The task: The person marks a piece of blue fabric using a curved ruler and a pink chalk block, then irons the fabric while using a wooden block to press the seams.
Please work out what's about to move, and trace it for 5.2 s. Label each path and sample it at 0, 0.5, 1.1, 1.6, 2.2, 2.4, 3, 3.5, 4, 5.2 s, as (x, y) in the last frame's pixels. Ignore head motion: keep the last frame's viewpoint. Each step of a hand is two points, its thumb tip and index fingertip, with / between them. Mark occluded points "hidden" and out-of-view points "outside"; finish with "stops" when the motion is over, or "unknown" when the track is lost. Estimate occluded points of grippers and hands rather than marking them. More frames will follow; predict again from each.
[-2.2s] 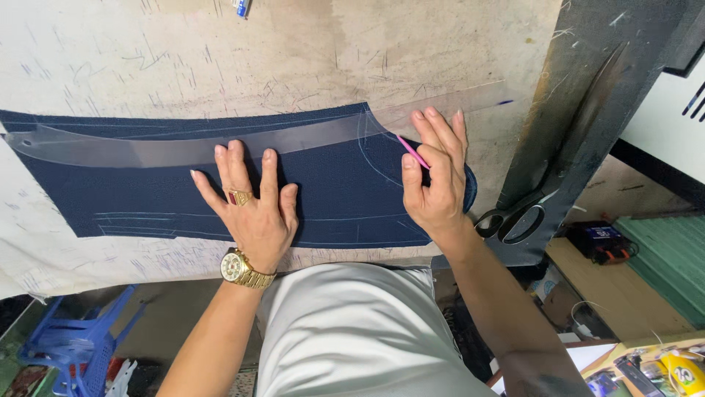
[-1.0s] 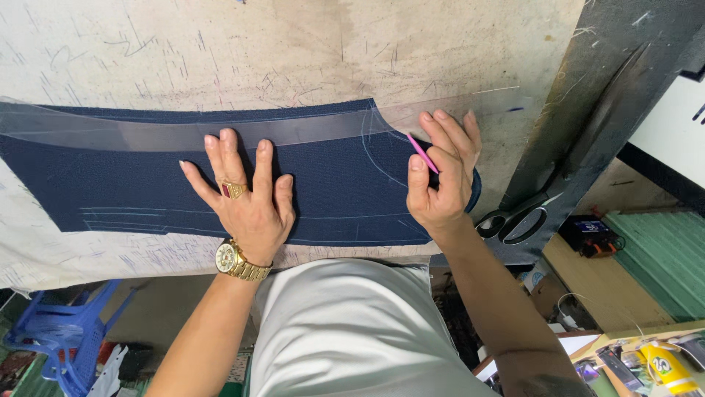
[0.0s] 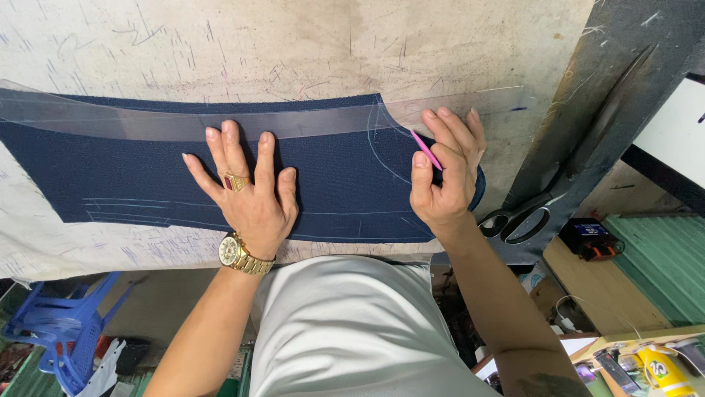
clear curved ruler: (260, 124) (260, 124) (260, 123) (260, 124) (261, 126) (256, 126) (252, 128) (253, 130) (253, 130) (237, 129)
pink tailor's chalk: (426, 150) (427, 149) (427, 148) (427, 148) (428, 149) (428, 148) (427, 149) (426, 150) (427, 150) (276, 121)
right hand: (418, 152)/(424, 152) (418, 151)/(423, 150) (416, 150)/(423, 150) (417, 149)/(423, 148) (426, 152)/(426, 151) (424, 152)/(426, 151) (424, 152)/(425, 148) (424, 155)/(424, 149) (425, 155)/(424, 151) (284, 125)/(279, 118)

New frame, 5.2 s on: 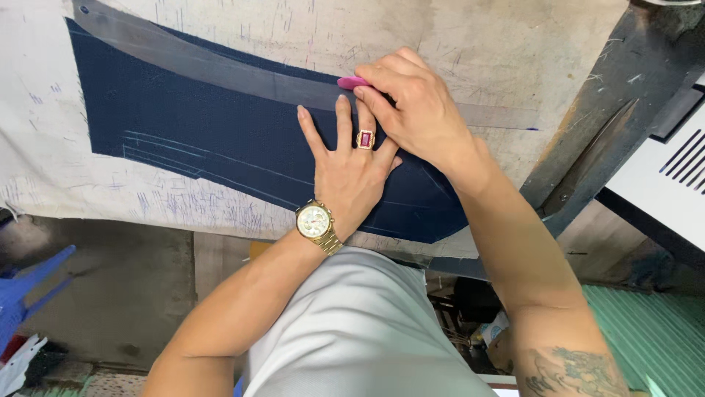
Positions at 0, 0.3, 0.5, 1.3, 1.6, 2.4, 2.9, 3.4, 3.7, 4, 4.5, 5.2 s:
clear curved ruler: (302, 92) (302, 91) (302, 89) (314, 3) (323, 4) stops
pink tailor's chalk: (352, 83) (353, 81) (390, 87) (450, 211) (439, 210) (449, 218) (455, 219) (439, 215) stops
narrow navy sleeve piece: (248, 130) (248, 130) (248, 130) (248, 130) (248, 130) (281, 159) (267, 151) (254, 139) (254, 135) (251, 135) stops
left hand: (397, 153)/(392, 122) (397, 156)/(396, 124) (396, 154)/(403, 112) (357, 95)/(362, 46) (254, 152)/(243, 124) (137, 129)/(122, 106) (68, 60)/(59, 46) (70, 61)/(67, 61) (59, 45)/(66, 40) (53, 41)/(63, 37) (55, 40)/(63, 34) (49, 38)/(59, 32)
right hand: (360, 87)/(353, 82) (363, 85)/(356, 80) (400, 93)/(391, 81) (453, 215)/(448, 203) (438, 213)/(441, 213) (446, 220)/(449, 216) (454, 221)/(453, 226) (437, 216)/(439, 214) (431, 216)/(433, 212) (433, 218)/(435, 212) (437, 215)/(433, 231) (432, 213)/(433, 209)

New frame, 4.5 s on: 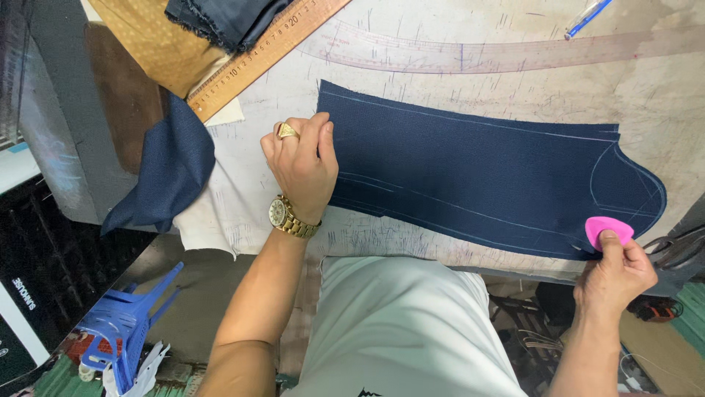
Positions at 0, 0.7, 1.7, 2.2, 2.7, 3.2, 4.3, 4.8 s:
pink tailor's chalk: (608, 232) (606, 229) (629, 209) (620, 216) (627, 214) (628, 211) (618, 232) (615, 231)
narrow navy sleeve piece: (460, 175) (460, 175) (463, 177) (458, 172) (462, 175) (458, 176) (469, 183) (477, 178)
left hand: (324, 121)/(325, 115) (321, 121)/(323, 114) (325, 119)/(328, 111) (323, 118)/(329, 111) (332, 123)/(338, 115) (393, 151)/(402, 145) (331, 191)/(329, 188) (321, 167)/(315, 174)
right hand: (606, 231)/(606, 247) (603, 229)/(602, 226) (626, 208)/(627, 206) (616, 215)/(620, 213) (621, 215)/(625, 210) (624, 213)/(623, 219) (618, 234)/(618, 233) (613, 233)/(612, 229)

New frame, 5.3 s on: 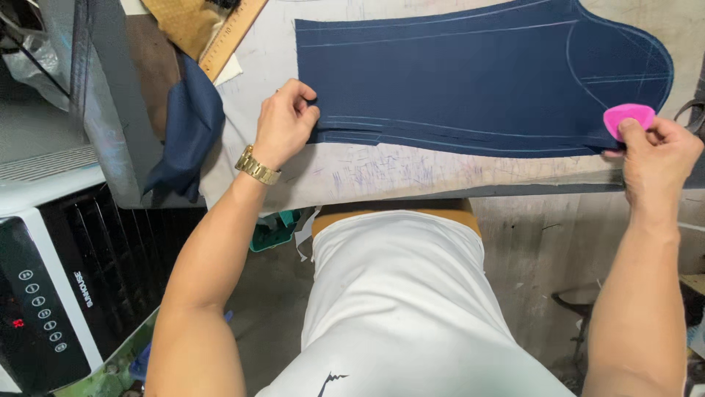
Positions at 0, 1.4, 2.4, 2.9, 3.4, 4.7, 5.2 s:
pink tailor's chalk: (628, 119) (615, 141) (617, 138) (587, 117) (434, 192) (335, 196) (323, 155)
narrow navy sleeve piece: (445, 89) (445, 102) (450, 99) (455, 101) (360, 85) stops
wooden ruler: (235, 31) (235, 31) (235, 31) (235, 31) hidden (302, 96) (353, 118)
left hand: (309, 109)/(310, 100) (306, 111)/(309, 100) (309, 94)/(318, 87) (333, 80)/(349, 74) outside (237, 162)/(247, 152) (320, 118)/(334, 112)
right hand: (624, 120)/(619, 122) (614, 140)/(611, 166) (615, 137)/(607, 144) (584, 123)/(582, 129) (437, 189)/(434, 189) (330, 193)/(323, 196) (319, 156)/(321, 151)

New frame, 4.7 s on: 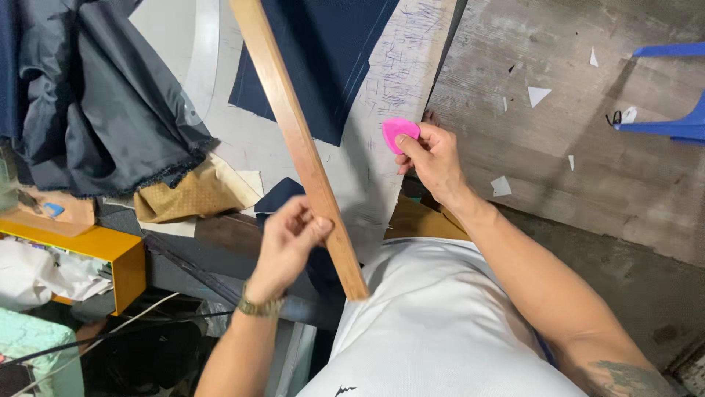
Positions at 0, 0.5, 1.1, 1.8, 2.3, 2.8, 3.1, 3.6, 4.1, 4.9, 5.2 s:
pink tailor's chalk: (400, 133) (352, 127) (345, 118) (338, 115) (347, 140) (348, 138) (345, 121) (326, 169) (405, 141) (454, 1) outside
narrow navy sleeve piece: (325, 50) (325, 50) (325, 50) (325, 50) (325, 50) (325, 50) (325, 50) (325, 50) (325, 50) outside outside
wooden ruler: (293, 127) (327, 82) (324, 93) (325, 94) (325, 92) (325, 93) (326, 92) (325, 87) (180, 89) (199, 102) (199, 102)
left hand: (320, 209)/(317, 197) (314, 113)/(312, 96) (315, 120)/(313, 102) (317, 118)/(314, 100) (315, 118)/(311, 101) (316, 118)/(312, 101) (317, 118)/(312, 100) (310, 119)/(307, 102) (275, 141)/(264, 128) (275, 97)/(278, 101) (314, 100)/(316, 113)
right hand: (394, 138)/(395, 146) (351, 132)/(349, 129) (345, 123)/(349, 114) (340, 121)/(341, 113) (347, 148)/(347, 139) (346, 141)/(352, 129) (342, 121)/(350, 107) (333, 169)/(326, 174) (406, 141)/(408, 129) (455, 4)/outside outside

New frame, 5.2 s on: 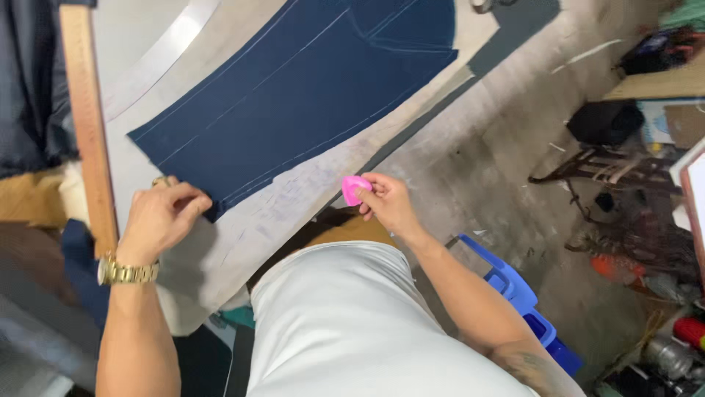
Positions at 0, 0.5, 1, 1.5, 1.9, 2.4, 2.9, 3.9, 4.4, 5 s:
clear curved ruler: (189, 24) (189, 24) (189, 24) (189, 24) (189, 24) (189, 24) (189, 24) (189, 24) (189, 24) (219, 61)
pink tailor's chalk: (356, 190) (411, 136) outside outside outside stops
narrow navy sleeve piece: (297, 112) (297, 105) (310, 111) (295, 148) (299, 139) (125, 202) outside stops
wide navy sleeve piece with rounded cap: (408, 18) (408, 18) (402, 2) (378, 31) (349, 24) (165, 75) outside stops
left hand: (206, 194)/(202, 200) (120, 182)/(117, 176) (189, 168)/(151, 170) (192, 213)/(193, 224) (197, 213)/(194, 223) outside (128, 331)/(110, 338) (177, 318)/(177, 328) (168, 178)/(165, 167) (227, 188)/(226, 177)
right hand: (357, 188)/(359, 178) (409, 139)/(408, 132) outside outside (356, 67)/(367, 2) (201, 98)/(185, 76) (77, 168)/(47, 151) unknown

